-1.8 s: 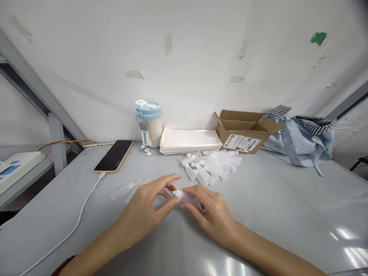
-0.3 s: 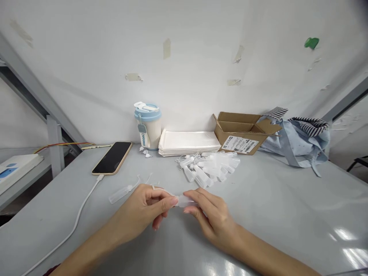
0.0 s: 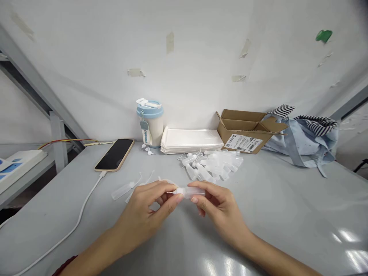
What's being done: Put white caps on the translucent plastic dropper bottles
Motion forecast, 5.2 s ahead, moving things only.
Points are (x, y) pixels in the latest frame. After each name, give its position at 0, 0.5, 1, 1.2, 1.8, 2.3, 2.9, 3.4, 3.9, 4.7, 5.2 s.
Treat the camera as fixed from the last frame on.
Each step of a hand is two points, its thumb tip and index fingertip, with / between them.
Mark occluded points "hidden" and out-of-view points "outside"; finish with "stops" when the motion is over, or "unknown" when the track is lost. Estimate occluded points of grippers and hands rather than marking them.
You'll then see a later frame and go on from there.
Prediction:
translucent dropper bottle: (193, 192) (191, 199) (196, 180) hidden hidden hidden hidden hidden hidden hidden hidden
translucent dropper bottle: hidden hidden hidden (140, 201) (140, 201) (140, 201) (144, 201) (148, 199) (160, 187) (190, 196) (190, 197)
small white cap: (179, 192) (179, 197) (186, 179) hidden hidden hidden hidden hidden hidden hidden hidden
small white cap: (150, 153) (150, 153) (150, 153) (150, 154) (148, 158) (147, 162) (148, 162) (150, 163) (149, 163) (184, 189) (181, 186)
left hand: (180, 196)/(178, 201) (180, 196)/(181, 211) (169, 179)/(165, 192) (148, 156)/(150, 158) (156, 156)/(154, 152) (150, 161)/(148, 156) (154, 160)/(152, 157) (156, 162)/(154, 158) (154, 161)/(152, 158) (181, 189)/(180, 185) (180, 186)/(180, 184)
right hand: (192, 196)/(186, 191) (194, 202)/(184, 199) (199, 179)/(192, 180) (212, 163)/(206, 152) (199, 183)/(188, 179) (178, 197)/(176, 198) (144, 194)/(150, 185) (146, 195)/(153, 190) (159, 191)/(162, 188) (184, 201)/(189, 196) (185, 199)/(185, 194)

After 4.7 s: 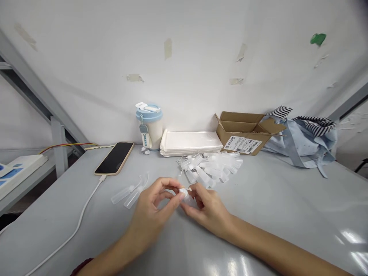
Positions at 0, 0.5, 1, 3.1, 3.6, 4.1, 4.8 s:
translucent dropper bottle: (190, 199) (190, 200) (191, 198) (189, 195) (189, 193) (191, 189) (180, 197)
small white cap: (183, 192) (180, 190) (180, 191) hidden hidden hidden (174, 177)
right hand: (184, 205)/(189, 199) (185, 203)/(185, 197) (184, 202)/(184, 192) (181, 199)/(183, 188) (182, 198)/(182, 188) (186, 192)/(185, 185) (180, 201)/(180, 195)

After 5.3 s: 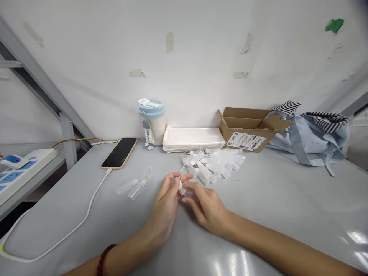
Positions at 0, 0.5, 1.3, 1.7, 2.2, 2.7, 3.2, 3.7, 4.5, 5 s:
translucent dropper bottle: (187, 193) (191, 185) (195, 186) (195, 186) (193, 187) (194, 190) (190, 181) stops
small white cap: (181, 186) (185, 182) (188, 183) (189, 185) (189, 187) (189, 187) (179, 178) (182, 180) stops
left hand: (178, 175)/(180, 174) (183, 176)/(185, 181) (189, 180)/(192, 185) (190, 185)/(193, 184) (190, 181)/(186, 194) (190, 182)/(186, 191) (181, 175)/(176, 190) (185, 177)/(184, 188) (185, 175)/(181, 197) (187, 181)/(185, 191)
right hand: (187, 196)/(183, 189) (190, 188)/(185, 181) (189, 188)/(189, 181) (193, 180)/(190, 183) (191, 182)/(192, 191) (192, 178)/(197, 192) (194, 181)/(190, 179) (195, 174)/(197, 187) (196, 173)/(193, 180) (196, 171)/(196, 181)

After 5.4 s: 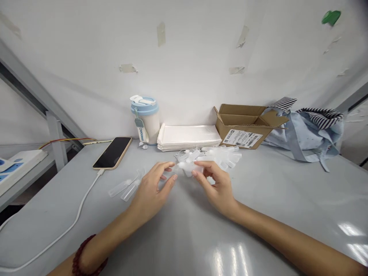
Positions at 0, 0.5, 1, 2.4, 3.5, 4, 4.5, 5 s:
translucent dropper bottle: (129, 192) (129, 192) (129, 192) (137, 192) (181, 187) (185, 183) (187, 183) (188, 185)
small white cap: (145, 146) (145, 146) (142, 148) (139, 167) (173, 180) (173, 181) (173, 183) (173, 184)
small white cap: (141, 143) (141, 143) (138, 144) (145, 167) stops
left hand: (174, 174)/(176, 165) (135, 153)/(141, 152) (144, 150)/(147, 145) (149, 158)/(148, 161) (179, 179)/(180, 182) (178, 179)/(180, 184) (179, 182)/(174, 195) (179, 186)/(183, 182)
right hand: (195, 172)/(193, 166) (210, 151)/(210, 138) (181, 180)/(177, 177) (127, 206)/(137, 201) (186, 199)/(179, 198) (190, 190)/(184, 192) (195, 187)/(185, 193) (201, 190)/(184, 196)

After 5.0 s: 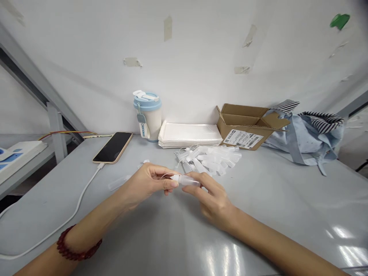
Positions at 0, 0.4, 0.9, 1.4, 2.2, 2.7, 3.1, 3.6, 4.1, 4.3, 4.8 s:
translucent dropper bottle: (189, 181) (188, 179) (187, 181) (189, 182) (189, 179) (191, 184) (189, 180) (218, 150) hidden hidden hidden
translucent dropper bottle: (117, 183) (117, 183) (117, 183) (117, 183) (117, 183) (117, 183) (117, 183) (117, 183) (117, 183) (117, 183) (132, 184)
small white cap: (175, 179) (176, 176) (176, 178) (177, 179) (177, 178) (182, 183) (180, 179) hidden hidden hidden hidden
small white cap: (146, 161) (146, 161) (146, 161) (146, 161) (146, 161) (146, 161) (146, 161) (147, 162) (145, 161) (133, 161) (139, 176)
left hand: (180, 182)/(183, 179) (179, 173)/(176, 191) (178, 175)/(172, 190) (181, 175)/(174, 191) (180, 174)/(177, 189) (183, 181)/(176, 197) (180, 177)/(180, 182) (148, 159)/(151, 158) (148, 161)/(147, 161) (136, 164)/(132, 165) (136, 180)/(136, 177)
right hand: (201, 187)/(184, 192) (201, 185)/(186, 190) (196, 189)/(185, 191) (199, 187)/(185, 191) (195, 184)/(190, 179) (196, 176)/(191, 184) (194, 169)/(193, 181) (213, 152)/(216, 147) (210, 157)/(204, 148) (200, 170)/(193, 165) (186, 188)/(180, 191)

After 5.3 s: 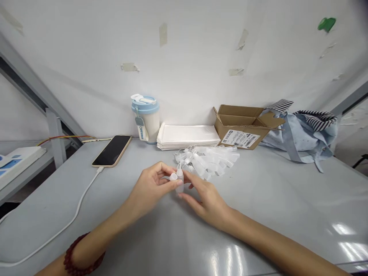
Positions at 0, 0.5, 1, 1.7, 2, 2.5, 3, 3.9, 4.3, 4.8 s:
translucent dropper bottle: (180, 183) (187, 184) (190, 186) (193, 194) (191, 196) (193, 196) (194, 197) (189, 184) stops
small white cap: (173, 177) (175, 176) (182, 182) (185, 190) (184, 191) (185, 191) (185, 191) (178, 183) stops
left hand: (181, 180)/(173, 178) (180, 180)/(179, 176) (183, 182)/(188, 184) (187, 190)/(189, 193) (184, 193)/(189, 194) (185, 194)/(189, 190) (188, 195)/(187, 191) (181, 181)/(176, 193) (181, 187)/(182, 190) (182, 186)/(172, 203)
right hand: (182, 195)/(179, 173) (188, 190)/(179, 177) (187, 184)/(184, 196) (191, 193)/(190, 202) (188, 191)/(189, 200) (189, 187)/(191, 202) (190, 185)/(195, 204) (187, 185)/(182, 182) (188, 181)/(184, 189) (190, 184)/(183, 186)

